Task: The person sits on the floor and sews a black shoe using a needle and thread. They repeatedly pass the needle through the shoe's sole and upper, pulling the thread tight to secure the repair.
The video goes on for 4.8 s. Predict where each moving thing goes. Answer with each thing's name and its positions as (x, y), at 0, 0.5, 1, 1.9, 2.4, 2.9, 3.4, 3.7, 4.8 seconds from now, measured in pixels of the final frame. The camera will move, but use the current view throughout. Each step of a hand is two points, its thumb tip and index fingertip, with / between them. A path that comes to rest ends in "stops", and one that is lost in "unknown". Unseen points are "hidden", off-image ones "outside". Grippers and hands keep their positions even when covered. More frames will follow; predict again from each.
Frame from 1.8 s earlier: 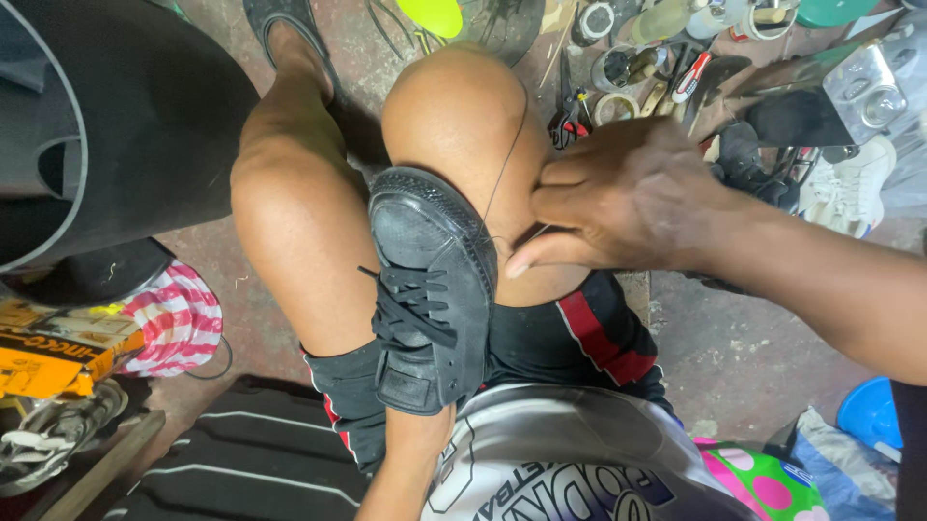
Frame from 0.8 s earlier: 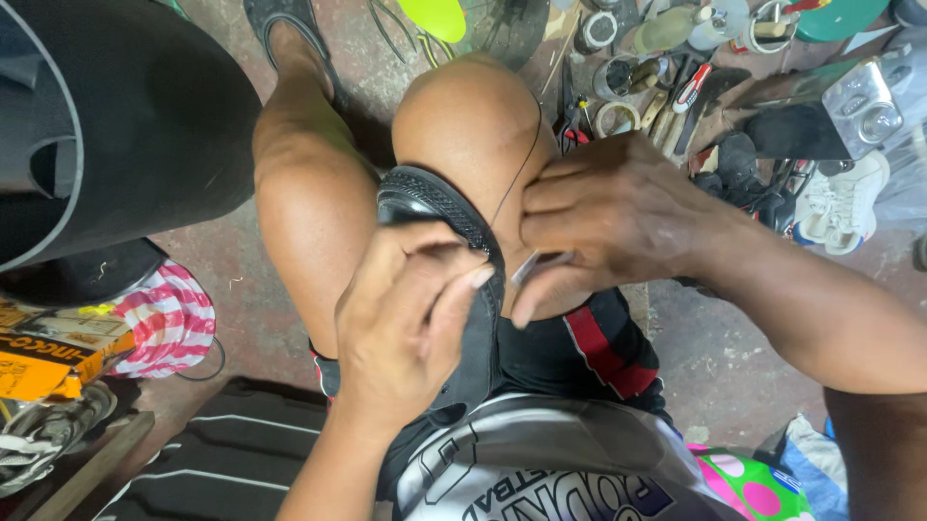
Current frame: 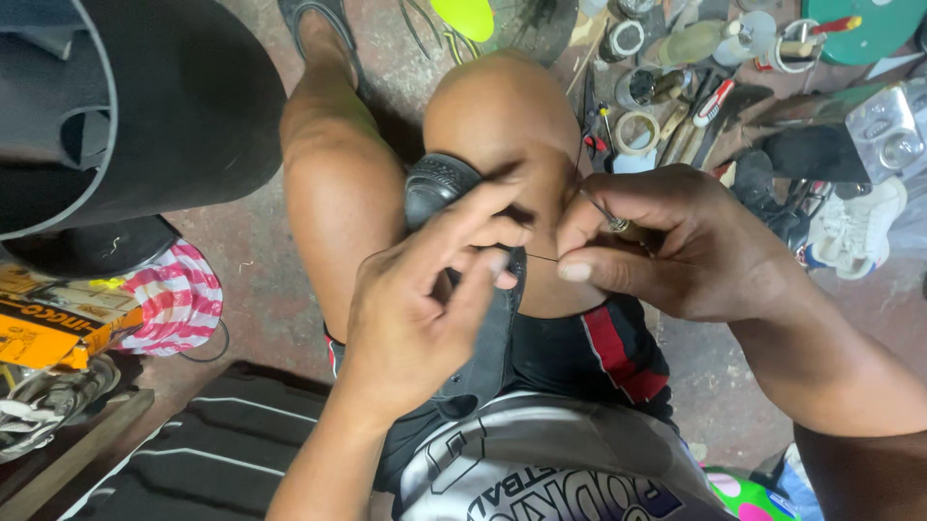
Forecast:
black lace-up sneaker: (471, 289) (458, 288) (463, 303) (448, 277) (480, 241) (467, 269) (448, 258) (454, 251) (451, 274)
wooden-handled stitching awl: (620, 226) (507, 210) (517, 206) (533, 201) (574, 173) (553, 194) (525, 185) (530, 187) (544, 231)
black sewing thread: (542, 258) (508, 261) (527, 163) hidden hidden hidden hidden hidden (482, 244)
left hand: (497, 266)/(501, 182) (528, 281)/(476, 135) (528, 278)/(448, 124) (376, 403)/(347, 373) (391, 406)/(356, 381) (349, 412)/(346, 439) (340, 430)/(336, 420) (463, 344)/(464, 342) (448, 349)/(447, 328)
right hand: (572, 266)/(580, 259) (516, 225)/(536, 214) (650, 229)/(622, 222) (465, 230)/(483, 168) (507, 190)/(538, 133) (483, 217)/(503, 160) (471, 215)/(483, 151) (467, 213)/(482, 147) (503, 258)/(510, 234)

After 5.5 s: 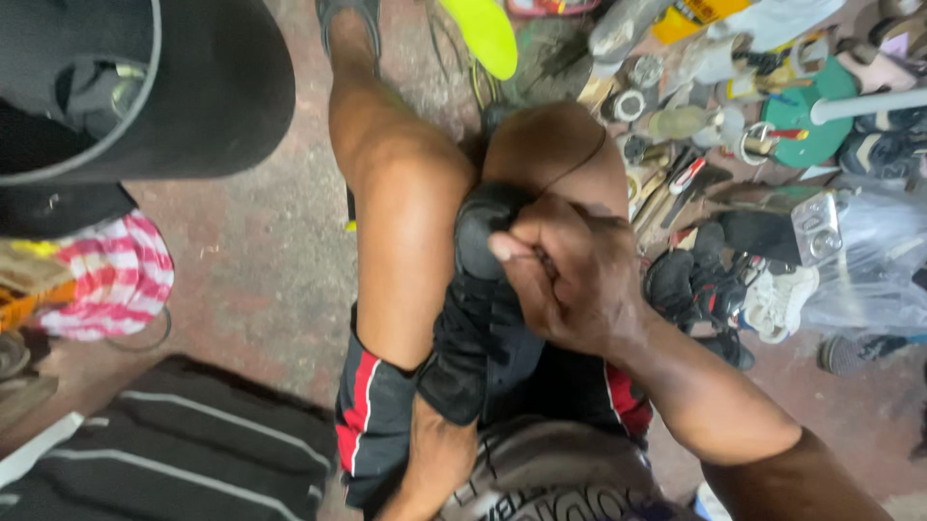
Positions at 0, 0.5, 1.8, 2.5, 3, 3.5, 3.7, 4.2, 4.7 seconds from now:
black lace-up sneaker: (481, 301) (498, 293) (487, 301) (489, 294) (487, 290) (495, 287) (500, 290) (502, 293) (506, 283)
wooden-handled stitching awl: (542, 258) hidden (579, 256) (579, 251) (566, 237) hidden hidden hidden hidden
left hand: (472, 386)/(488, 353) (475, 354)/(486, 329) (490, 285)/(510, 265) (490, 286)/(509, 266) (480, 306)/(498, 281) (487, 317)/(505, 291) (484, 321)/(503, 295) (487, 342)/(504, 312) (468, 366)/(491, 350)
right hand: (500, 241)/(522, 245) (550, 207)/(559, 231) (627, 284)/(594, 245) (632, 285)/(590, 241) (623, 290)/(579, 239) (584, 271)/(557, 245) (589, 280)/(546, 243) (565, 268)/(526, 239) (528, 313)/(541, 267)

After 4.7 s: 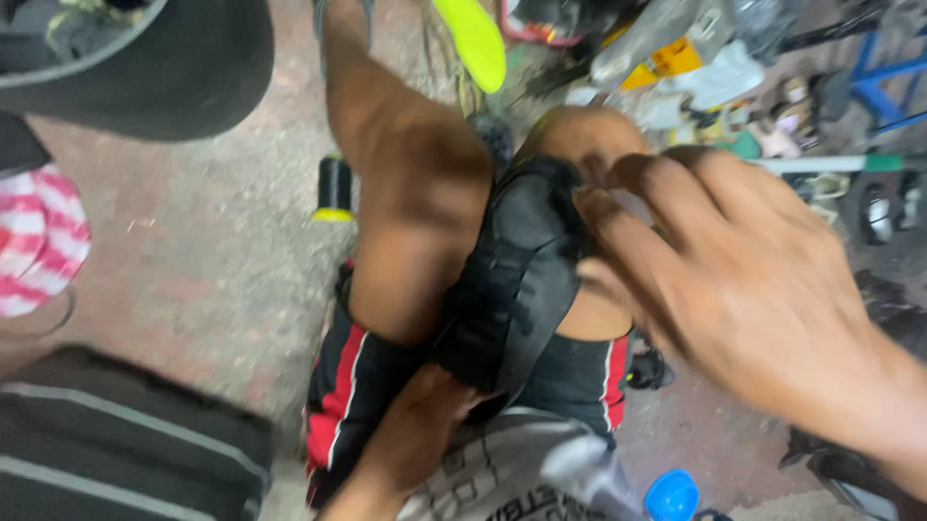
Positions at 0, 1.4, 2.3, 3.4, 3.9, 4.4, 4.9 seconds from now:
black lace-up sneaker: (519, 278) (565, 256) (585, 239) (481, 258) (472, 265) stops
wooden-handled stitching awl: hidden (724, 258) (724, 258) (703, 244) (698, 239) (694, 234) (681, 231)
left hand: (471, 361)/(496, 346) (474, 344)/(470, 335) (509, 346)/(512, 346) (493, 278)/(501, 283) (469, 287)/(475, 290) (459, 283)/(463, 283) (454, 284)/(457, 281)
right hand: (588, 295)/(611, 248) (539, 283)/(545, 270) (551, 284)/(559, 274) (628, 355)/(647, 297) (758, 268)/(750, 243) (762, 279)/(734, 229) (756, 260)/(746, 241)

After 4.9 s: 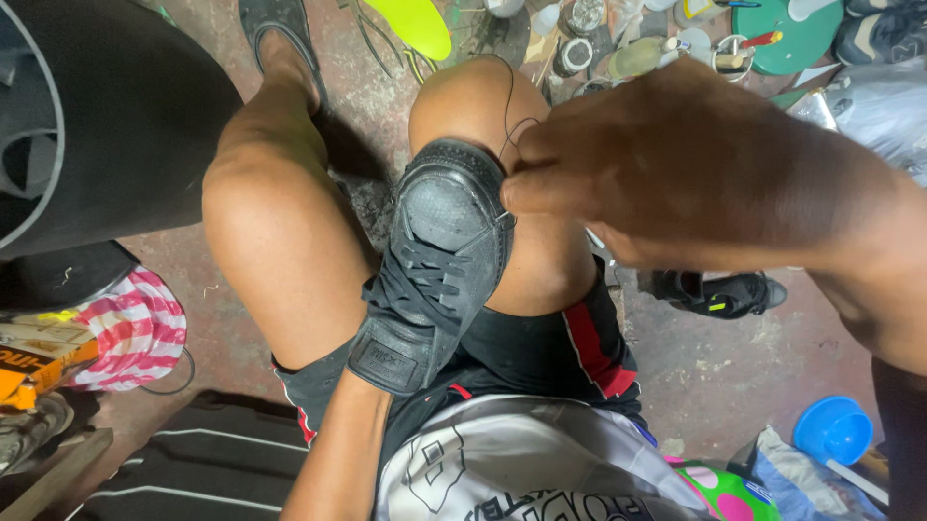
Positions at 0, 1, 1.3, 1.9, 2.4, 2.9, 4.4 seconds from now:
black lace-up sneaker: (437, 263) (429, 269) (426, 274) (425, 283) (425, 286) (434, 275) (445, 283)
wooden-handled stitching awl: (507, 213) (496, 218) (493, 220) (525, 201) (534, 192) (569, 221) (604, 216)
black sewing thread: (511, 130) (511, 130) (511, 130) (493, 141) (500, 149) (497, 151) (516, 237)
left hand: (429, 291)/(436, 285) (437, 290)/(440, 278) (439, 291)/(441, 277) (440, 295)/(443, 276) (413, 396)/(416, 364) (443, 294)/(419, 264) (461, 242)/(461, 164)
right hand: (597, 213)/(561, 205) (526, 242)/(522, 226) (522, 232)/(533, 218) (506, 241)/(584, 195) (542, 198)/(604, 180) (511, 233)/(537, 210) (543, 247)/(557, 238)

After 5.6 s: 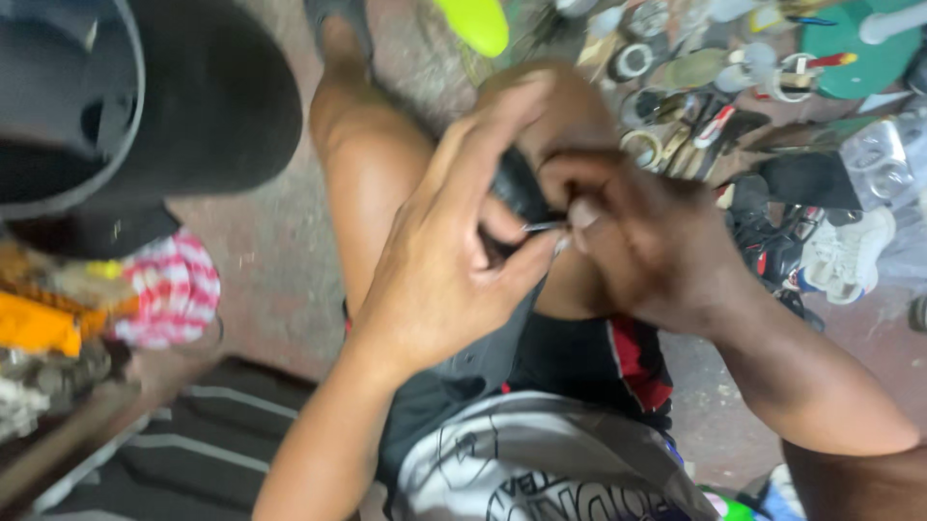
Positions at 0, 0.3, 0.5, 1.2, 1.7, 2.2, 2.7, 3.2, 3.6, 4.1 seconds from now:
black lace-up sneaker: (485, 275) (466, 269) (467, 264) (522, 236) (533, 230) (499, 256) (486, 262) (497, 267) (506, 269) (505, 269)
wooden-handled stitching awl: (558, 224) (558, 193) (557, 182) (619, 162) (636, 159) (606, 179) (579, 184) (597, 194) (604, 204) (599, 210)
left hand: (545, 245)/(524, 89) (286, 312)/(275, 272) (324, 358)/(321, 338) (351, 398)/(350, 396) (464, 351)/(443, 344) (392, 377)/(380, 414) (330, 433)/(316, 432) (474, 371)/(470, 361) (534, 290)/(538, 286) (536, 291)/(538, 286)
right hand: (582, 209)/(576, 174) (515, 227)/(534, 134) (483, 219)/(503, 140) (547, 177)/(574, 112) (560, 177)/(590, 118) (530, 207)/(554, 138) (501, 209)/(522, 145) (521, 221)/(542, 146) (524, 236)/(549, 142) (530, 259)/(549, 150)

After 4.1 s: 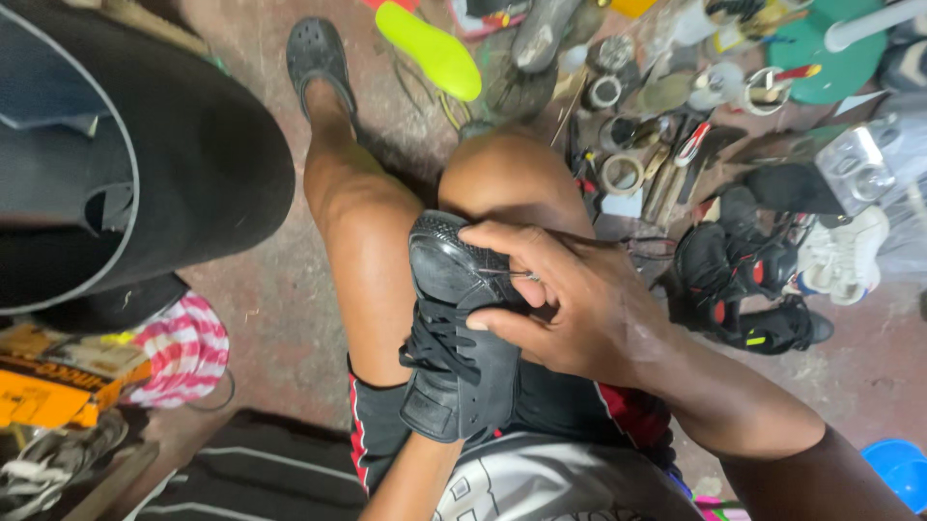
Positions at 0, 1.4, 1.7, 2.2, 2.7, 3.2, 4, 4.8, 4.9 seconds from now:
black lace-up sneaker: (463, 326) (452, 328) (456, 323) (461, 320) (456, 327) (451, 338) (461, 349) (453, 350) (452, 351)
wooden-handled stitching awl: (530, 276) (508, 272) (512, 268) (567, 243) (534, 249) (503, 254) hidden (571, 282) (574, 281)
black sewing thread: hidden hidden hidden (513, 244) (513, 244) (485, 249) hidden (521, 287) (516, 290)
left hand: (508, 330)/(511, 324) (497, 339)/(507, 336) (478, 398)/(480, 394) (469, 380)/(479, 368) (397, 449)/(414, 433) (408, 265)/(412, 212) (425, 300)/(436, 258) (402, 309)/(405, 268) (404, 307)/(407, 266)
right hand: (475, 325)/(474, 229) (461, 313)/(437, 226) (463, 311)/(443, 222) (500, 290)/(490, 217) (636, 188)/(618, 185) (494, 274)/(500, 259) (542, 280)/(501, 232) (551, 299)/(543, 302) (554, 296)/(545, 303)

